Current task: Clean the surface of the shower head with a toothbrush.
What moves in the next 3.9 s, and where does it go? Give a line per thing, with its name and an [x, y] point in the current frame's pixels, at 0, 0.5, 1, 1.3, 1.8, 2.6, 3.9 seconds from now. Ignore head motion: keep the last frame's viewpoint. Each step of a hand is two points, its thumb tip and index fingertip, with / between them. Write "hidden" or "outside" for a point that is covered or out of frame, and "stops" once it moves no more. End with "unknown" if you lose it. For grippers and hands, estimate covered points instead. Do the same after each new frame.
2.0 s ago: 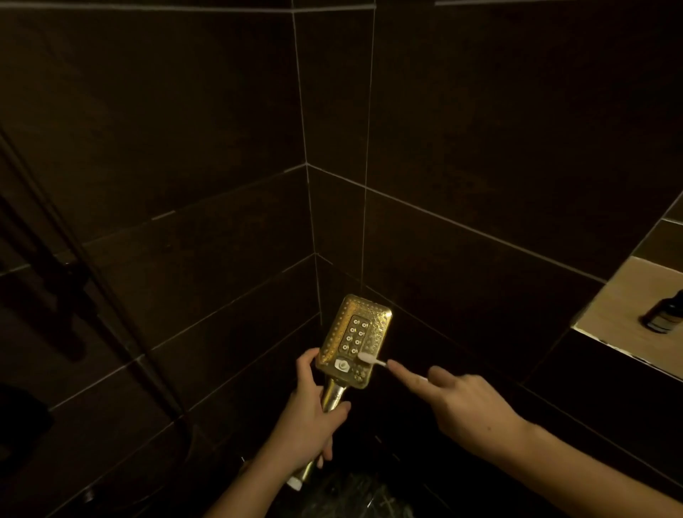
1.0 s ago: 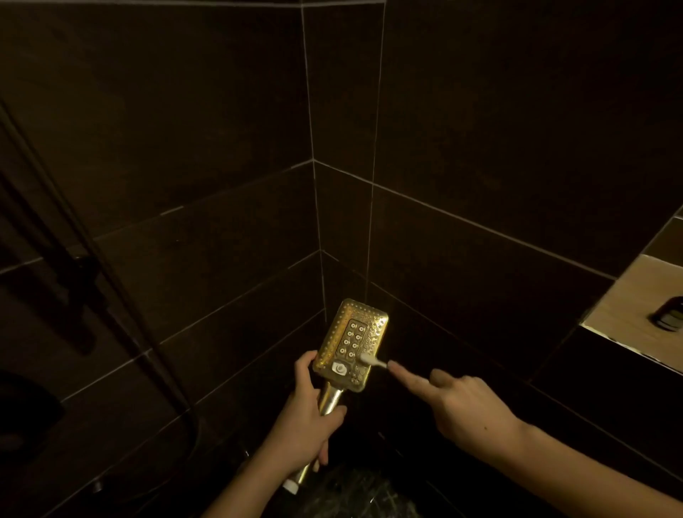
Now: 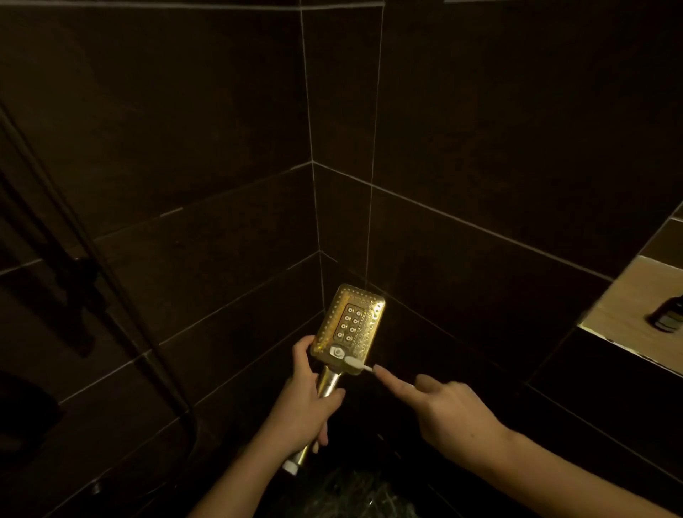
gold handheld shower head: [340, 348] [341, 353] [337, 351] [355, 361] [355, 376] [353, 354] [374, 360]
white toothbrush: [376, 371] [381, 355] [369, 363] [368, 373] [366, 385] [391, 332] [422, 329]
left hand: [343, 392]/[328, 335] [345, 395]/[327, 340] [345, 391]/[327, 342] [340, 407]/[343, 345] [326, 406]/[350, 344] [350, 398]/[339, 341] [371, 398]/[356, 343]
right hand: [403, 397]/[380, 350] [409, 384]/[388, 334] [392, 399]/[382, 344] [389, 391]/[363, 356] [396, 381]/[352, 358] [414, 361]/[405, 317] [447, 358]/[431, 315]

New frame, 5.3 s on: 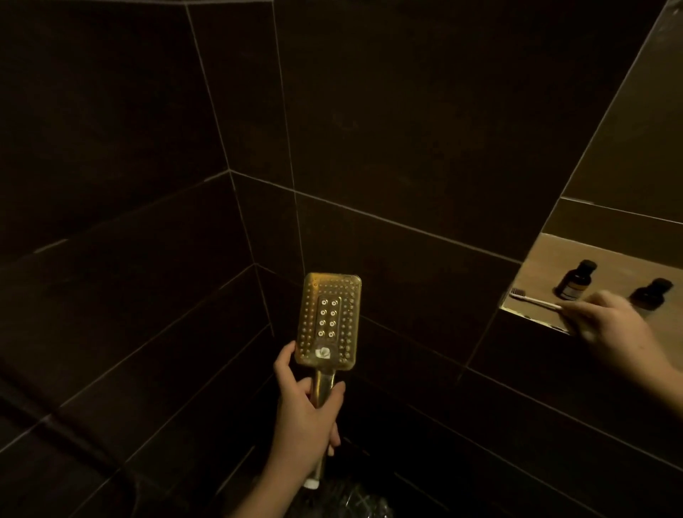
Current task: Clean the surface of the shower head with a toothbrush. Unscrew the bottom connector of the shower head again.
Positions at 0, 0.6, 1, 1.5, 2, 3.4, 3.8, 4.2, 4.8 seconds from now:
gold handheld shower head: [326, 346] [298, 351] [215, 359] outside hidden hidden outside outside outside
metal shower hose: [75, 433] [75, 433] [75, 433] [75, 433] outside [9, 357] outside outside [7, 444]
left hand: [343, 388]/[302, 337] [320, 393]/[272, 341] [248, 398]/[181, 355] outside unknown
right hand: [572, 328]/[565, 309] [563, 322]/[565, 295] [419, 338]/[413, 300] outside unknown

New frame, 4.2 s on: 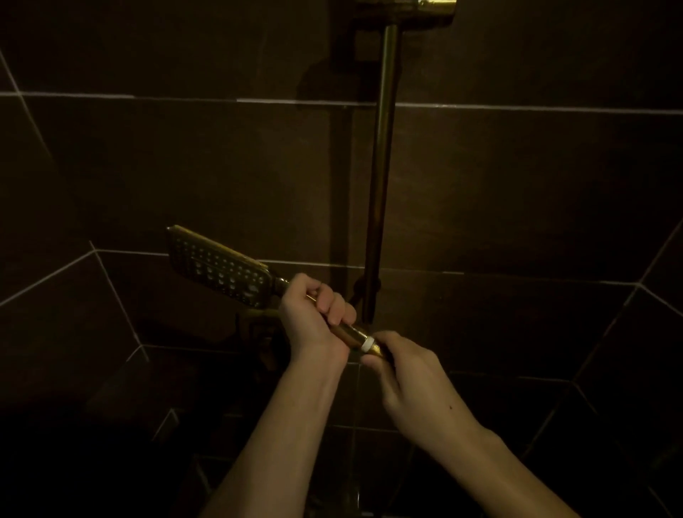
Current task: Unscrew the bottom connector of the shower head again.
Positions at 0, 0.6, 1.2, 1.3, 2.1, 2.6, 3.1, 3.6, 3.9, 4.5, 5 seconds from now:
gold handheld shower head: [245, 282] [283, 276] [277, 282] [276, 283] [273, 305] [300, 288] [315, 264] [329, 248] [310, 255] [342, 245] [305, 260]
metal shower hose: [384, 357] [373, 386] [373, 476] [368, 490] [402, 516] [393, 486] [389, 513] [395, 501] [387, 501] [393, 503] [385, 496]
left hand: [327, 276]/[320, 294] [341, 302]/[331, 304] [330, 313]/[318, 309] [330, 313]/[318, 309] [341, 317]/[326, 316] [336, 286]/[345, 300] [358, 288]/[360, 295] [354, 274]/[373, 285] [366, 282]/[349, 273] [364, 272]/[348, 277] [354, 272]/[348, 278]
right hand: [361, 356]/[357, 341] [355, 367]/[352, 385] [345, 379]/[340, 390] [348, 374]/[343, 389] [362, 376]/[366, 364] [367, 367]/[349, 387] [371, 379]/[362, 387] [382, 367]/[363, 387] stops

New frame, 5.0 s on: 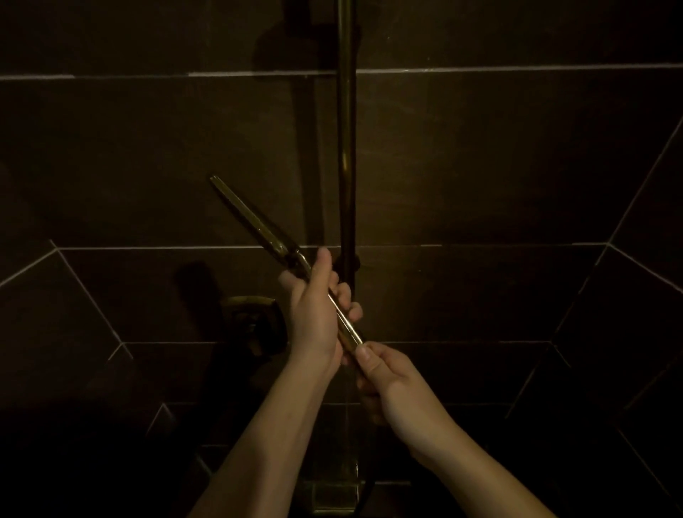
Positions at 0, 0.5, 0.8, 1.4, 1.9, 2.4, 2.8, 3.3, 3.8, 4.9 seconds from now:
gold handheld shower head: [273, 241] [294, 237] [298, 226] [261, 242] [234, 274] [146, 351] [105, 343] [157, 325] [160, 313] [163, 368]
metal shower hose: [371, 465] [367, 474] [365, 474] [362, 495] outside [259, 514] [184, 488] [194, 435] [246, 388] [214, 415]
left hand: [325, 249]/[319, 256] [327, 255]/[312, 255] [325, 255]/[325, 248] [326, 282]/[316, 269] [277, 292]/[285, 313] [216, 345]/[222, 360] [159, 348]/[166, 350] [188, 328]/[196, 325] [197, 320]/[207, 322] [184, 366]/[201, 381]
right hand: [354, 344]/[341, 365] [345, 350]/[332, 368] [351, 347]/[340, 360] [340, 359]/[330, 373] [311, 390]/[312, 403] [241, 422]/[234, 442] [192, 411]/[181, 438] [209, 387]/[206, 409] [233, 359]/[227, 378] [262, 355]/[266, 355]

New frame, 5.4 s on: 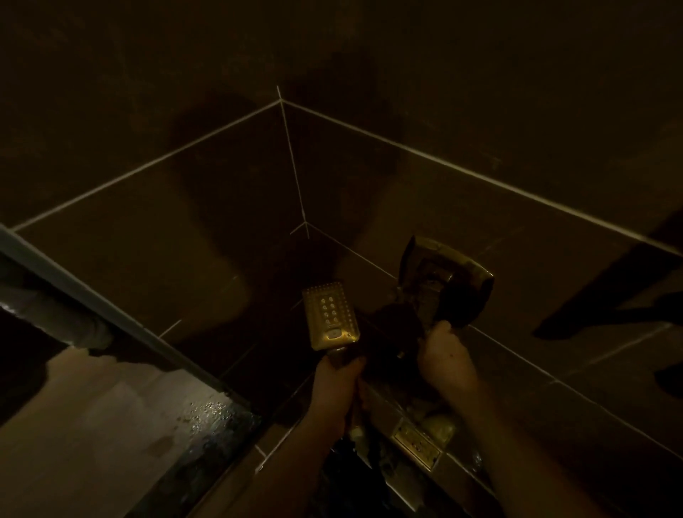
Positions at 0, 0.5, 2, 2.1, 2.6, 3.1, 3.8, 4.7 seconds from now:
gold handheld shower head: [333, 329] [361, 338] [342, 322] [332, 320] [287, 314] [339, 296] [582, 249] [505, 252]
metal shower hose: [363, 470] [363, 470] [363, 470] [363, 470] [415, 379] outside outside hidden
left hand: [363, 361]/[362, 359] [374, 386]/[372, 364] [360, 369]/[357, 361] [357, 365]/[352, 358] [356, 303]/[346, 311] [436, 316]/[425, 325] [557, 305]/[574, 288] [581, 295]/[562, 277]
right hand: [423, 343]/[432, 336] [370, 325]/[373, 328] [434, 319]/[440, 315] [428, 323]/[435, 320] [393, 370]/[402, 357] [459, 438]/[464, 419] [592, 504]/[572, 497] [603, 513]/[553, 502]

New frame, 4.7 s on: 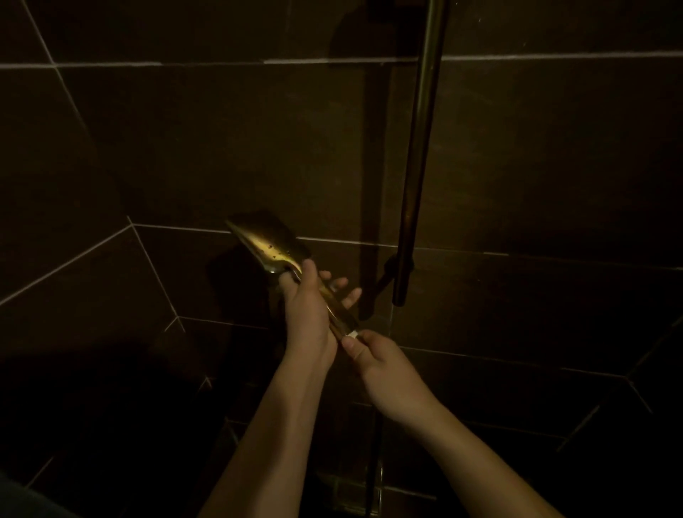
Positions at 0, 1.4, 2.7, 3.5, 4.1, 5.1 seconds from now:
gold handheld shower head: [280, 256] [333, 211] [311, 257] [258, 313] [201, 331] [152, 341]
metal shower hose: [375, 454] [389, 472] [392, 462] [366, 465] [266, 457] [233, 423]
left hand: [309, 261]/[310, 261] [361, 246]/[335, 241] [365, 269]/[347, 271] [294, 329]/[292, 323] [238, 356]/[237, 363] [191, 361]/[187, 359]
right hand: [342, 335]/[332, 346] [349, 343]/[344, 344] [371, 364]/[368, 356] [318, 403]/[318, 412] [222, 427]/[229, 436] [281, 321]/[292, 341]

